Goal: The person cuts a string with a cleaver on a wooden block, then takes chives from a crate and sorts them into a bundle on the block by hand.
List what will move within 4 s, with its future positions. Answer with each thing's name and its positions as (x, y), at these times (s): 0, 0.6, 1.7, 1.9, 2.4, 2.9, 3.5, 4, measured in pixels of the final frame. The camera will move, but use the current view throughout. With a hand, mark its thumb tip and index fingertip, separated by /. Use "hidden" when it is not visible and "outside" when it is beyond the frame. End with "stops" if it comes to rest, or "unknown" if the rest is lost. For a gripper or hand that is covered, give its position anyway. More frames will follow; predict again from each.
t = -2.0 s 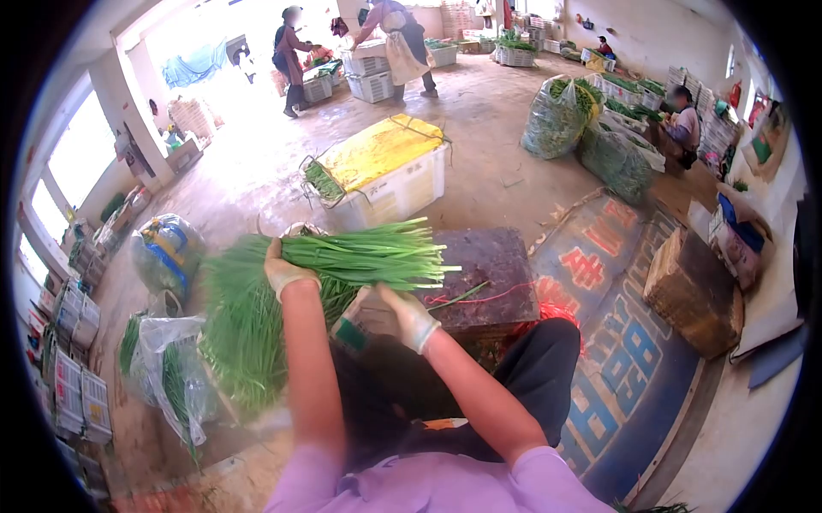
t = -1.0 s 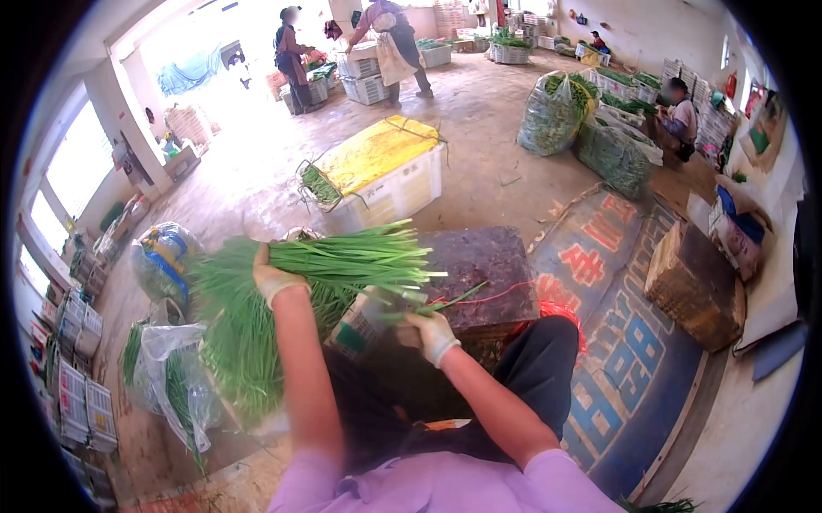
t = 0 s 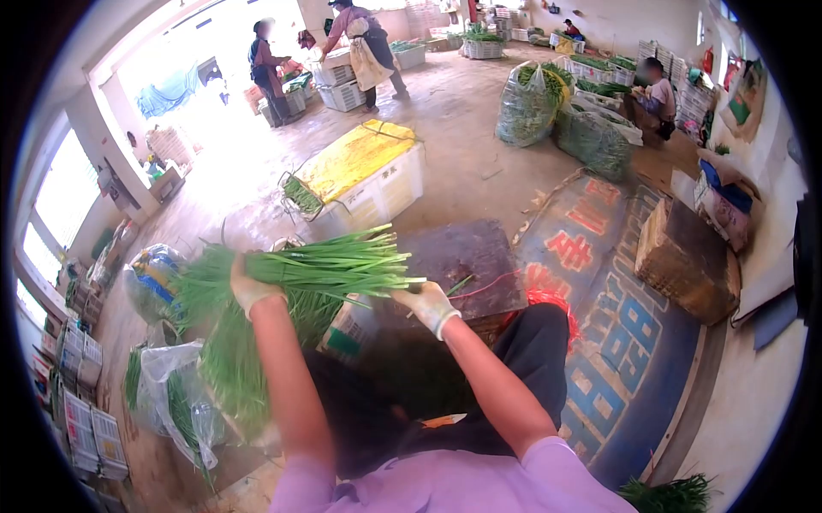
bunch of green chives: (295, 269) (293, 273) (302, 295) (294, 293) (312, 295) (296, 298) stops
left hand: (236, 255)/(245, 251) (240, 258)/(249, 253) (268, 272)/(277, 273) (253, 275)/(264, 276) (288, 277)/(295, 261) (257, 277)/(261, 264) (255, 271)/(260, 258) (286, 282)/(290, 264)
right hand: (396, 295)/(399, 288) (394, 336)/(394, 327) (480, 269)/(469, 263) (458, 318)/(455, 301) (373, 286)/(372, 284) (429, 330)/(425, 319) (423, 350)/(427, 349) (374, 315)/(370, 304)

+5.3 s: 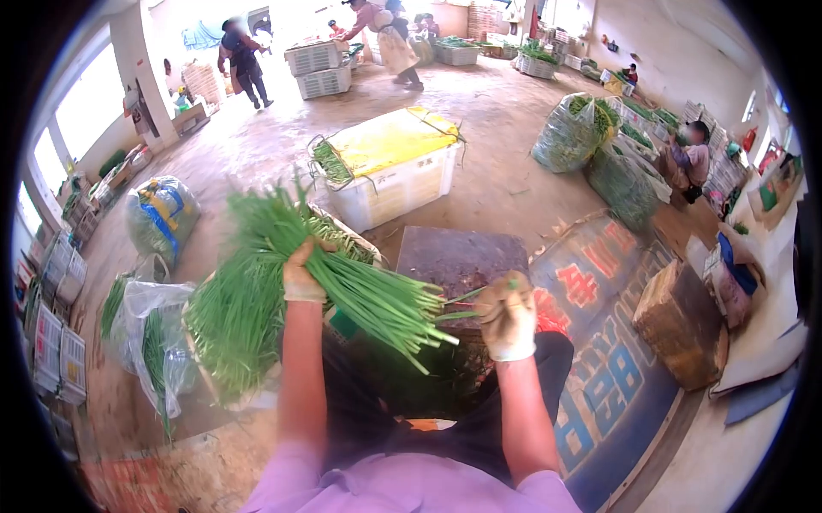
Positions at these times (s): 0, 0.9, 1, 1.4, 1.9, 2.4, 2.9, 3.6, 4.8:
bunch of green chives: (331, 273) (318, 251) (316, 248) (316, 246) (304, 248) (309, 247) (308, 244) (310, 244) (449, 269)
left hand: (308, 240)/(322, 242) (288, 214)/(298, 216) (287, 213)/(297, 215) (274, 215)/(288, 215) (262, 221)/(273, 219) (263, 217)/(272, 218) (256, 219)/(265, 215) (255, 221)/(265, 216) (442, 251)/(437, 236)
right hand: (514, 292)/(507, 282) (436, 301)/(434, 301) (429, 305)/(427, 301) (412, 295)/(412, 291) (427, 316)/(429, 310) (424, 288)/(425, 284) (431, 295)/(431, 288) (429, 312)/(434, 295) (435, 285)/(439, 250)

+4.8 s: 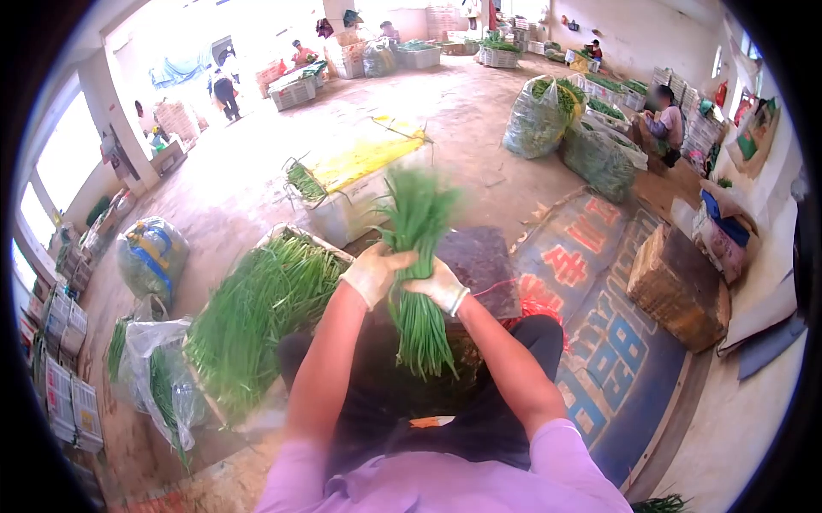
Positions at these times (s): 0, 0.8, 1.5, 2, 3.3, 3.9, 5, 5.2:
bunch of green chives: (417, 267) (487, 254) (516, 264) (535, 265) (446, 268) stops
left hand: (405, 250)/(401, 237) (440, 272)/(434, 265) (380, 289)/(375, 281) (413, 312)/(399, 294) (427, 307)/(422, 296) (414, 301)/(409, 294) (390, 293)/(387, 287) (392, 293)/(391, 290)
right hand: (405, 283)/(406, 250) (473, 261)/(474, 249) (521, 251)/(518, 244) (540, 245)/(532, 236) (469, 303)/(480, 294) (565, 303)/(566, 299) (518, 296)/(522, 294) (516, 299)/(521, 297)

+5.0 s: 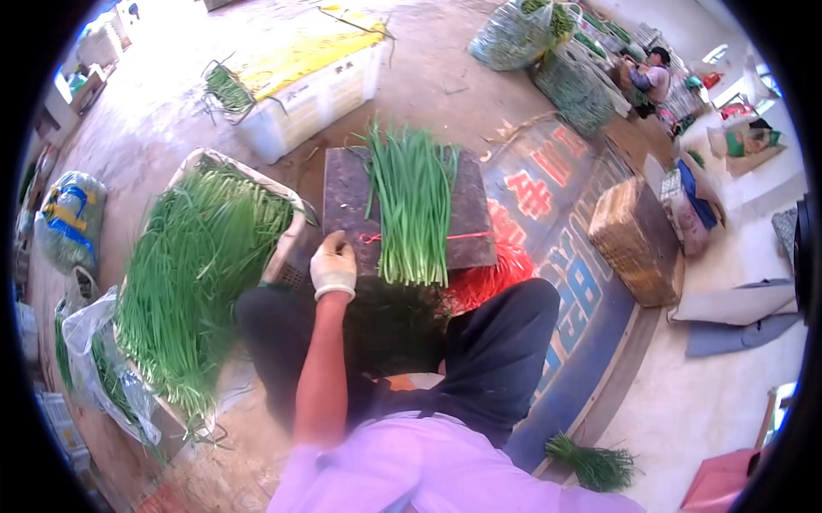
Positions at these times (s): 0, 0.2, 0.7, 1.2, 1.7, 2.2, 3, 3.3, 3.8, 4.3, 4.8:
single chive stalk: hidden hidden hidden hidden hidden hidden (384, 249) (388, 287) (384, 290) (409, 344) (481, 178)
left hand: (346, 245)/(341, 235) (348, 244)/(347, 239) (349, 252)/(345, 242) (353, 254)/(346, 243) (344, 249)/(337, 240) (381, 268)/(375, 255) (381, 280)/(379, 279) (391, 337)/(389, 333) (382, 332)/(382, 330) (419, 453)/(422, 449) (403, 330)/(394, 299)
right hand: (503, 250)/(506, 246) (501, 253)/(505, 249) (494, 246)/(499, 243) (494, 251)/(499, 249) (543, 317)/(547, 312) (549, 439)/(555, 439) (382, 251)/(381, 246) (383, 250)/(382, 245) (380, 276)/(393, 284) (417, 366)/(414, 375) (452, 211)/(458, 216)

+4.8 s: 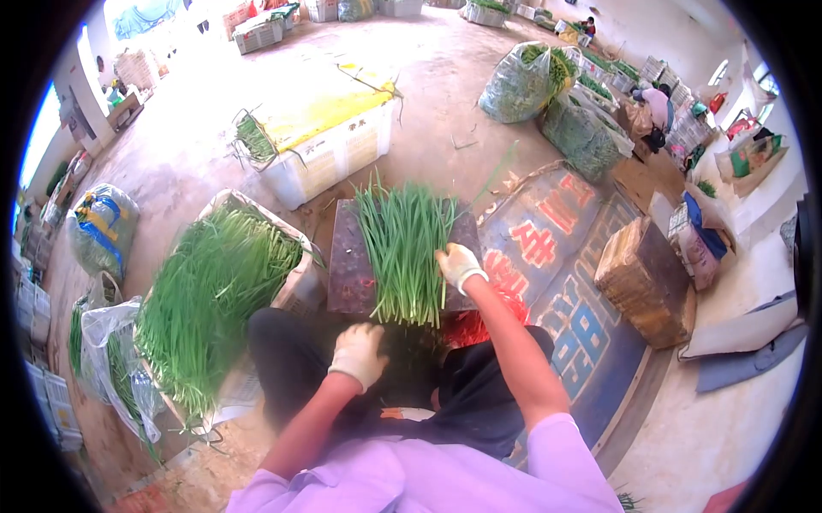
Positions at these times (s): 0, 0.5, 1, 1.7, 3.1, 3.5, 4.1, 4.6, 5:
left hand: (384, 356)/(378, 328) (429, 280)/(384, 259) (435, 276)/(399, 241) stops
right hand: (435, 255)/(443, 259) (432, 281)/(436, 273) (462, 229)/(462, 228) (471, 180)/(473, 181) (424, 153)/(429, 152) (407, 174)/(415, 172) (396, 172)/(399, 171) (374, 216)/(377, 212) (391, 166)/(392, 154)

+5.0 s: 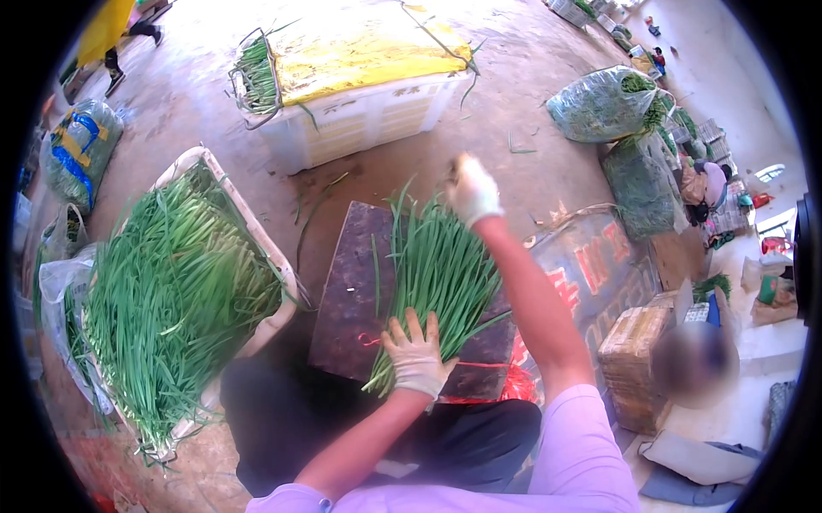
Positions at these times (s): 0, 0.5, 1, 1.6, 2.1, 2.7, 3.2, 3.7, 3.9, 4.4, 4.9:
right hand: (448, 186)/(455, 168) (453, 199)/(459, 194) (424, 206)/(417, 202) (392, 204)/(391, 192) (457, 180)/(448, 164) (456, 185)/(445, 172) (491, 177)/(484, 160) (511, 173)/(509, 168) (549, 185)/(553, 172) (476, 331)/(478, 324) (471, 347)/(463, 355)

